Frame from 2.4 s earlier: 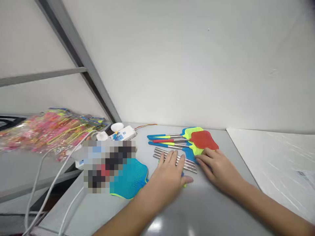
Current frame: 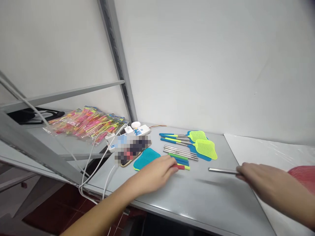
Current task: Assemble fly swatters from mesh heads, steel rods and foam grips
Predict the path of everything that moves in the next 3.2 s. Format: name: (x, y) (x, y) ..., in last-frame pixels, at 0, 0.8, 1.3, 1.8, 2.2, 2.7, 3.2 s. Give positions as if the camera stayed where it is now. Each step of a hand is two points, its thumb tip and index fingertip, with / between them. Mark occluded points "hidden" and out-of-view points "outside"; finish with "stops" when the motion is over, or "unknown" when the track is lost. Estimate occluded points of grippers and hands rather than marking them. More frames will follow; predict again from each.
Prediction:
red mesh swatter head: hidden (281, 174) (306, 184) (214, 165) (220, 172) (215, 180) (214, 182)
red foam grip: (177, 167) (184, 169) (187, 171) (184, 173) (181, 175) hidden hidden
steel rod: hidden (219, 175) (237, 149) (270, 152) (277, 165) (271, 170) (270, 172)
left hand: (177, 167)/(176, 173) (178, 166)/(180, 169) (188, 169)/(183, 170) (206, 182)/(197, 169) (186, 182)/(179, 173) (190, 170)/(188, 169) (190, 173)/(186, 169)

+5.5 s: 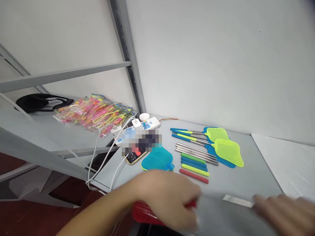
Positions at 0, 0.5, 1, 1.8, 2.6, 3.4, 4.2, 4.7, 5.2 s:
red mesh swatter head: (148, 213) (158, 152) (163, 162) (159, 160) stops
steel rod: hidden hidden (264, 198) (208, 169) (171, 150) (197, 165) (240, 200) (245, 158) (203, 142)
left hand: (190, 216)/(181, 211) (174, 172)/(181, 171) (173, 180)/(175, 162) (157, 185)/(149, 189) (156, 181)/(152, 171) (174, 177)/(172, 167) (220, 189)/(217, 197) (247, 177)/(244, 172) (188, 139)/(185, 146)

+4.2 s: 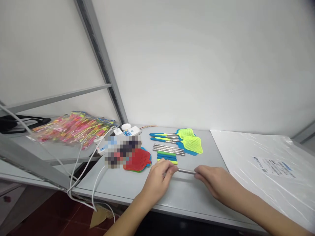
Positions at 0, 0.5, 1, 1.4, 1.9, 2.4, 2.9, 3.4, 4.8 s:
steel rod: (190, 172) (189, 143) (173, 141) (171, 145) stops
lime mesh swatter head: (193, 144) (193, 144) (193, 144) (193, 144) (193, 144) (194, 140) (199, 138) (222, 152) (239, 162)
lime foam grip: (162, 138) (162, 138) (162, 138) (162, 138) (162, 138) (162, 139) (165, 138) (185, 141) (196, 156)
steel rod: (176, 140) (176, 140) (176, 140) (176, 140) (176, 140) (175, 140) (177, 139) (199, 146) (210, 159)
left hand: (175, 166)/(176, 173) (189, 154)/(190, 152) (161, 140)/(160, 145) (162, 139)/(163, 143) (182, 155)/(177, 145) (186, 160)/(179, 146) (187, 159)/(180, 147) (187, 159)/(180, 146) (197, 157)/(189, 156)
right hand: (195, 175)/(199, 182) (187, 144)/(184, 146) (181, 141)/(182, 143) (182, 145)/(181, 148) (184, 143)/(182, 144) (174, 142)/(173, 139) (176, 138)/(177, 140) (192, 149)/(195, 144) (203, 160)/(207, 164)

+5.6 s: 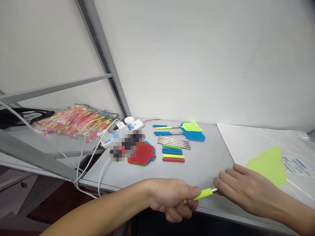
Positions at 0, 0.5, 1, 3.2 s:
lime mesh swatter head: (268, 167) (300, 154) (260, 164) (205, 145)
lime foam grip: (199, 195) (182, 169) (180, 161) (181, 161)
steel rod: (218, 189) (239, 165) (210, 160) (165, 150)
left hand: (208, 189)/(192, 205) (179, 169)/(175, 180) (175, 160)/(180, 154) (187, 148)/(183, 149)
right hand: (219, 188)/(221, 190) (251, 161)/(250, 163) (219, 164)/(217, 162) (202, 142)/(206, 131)

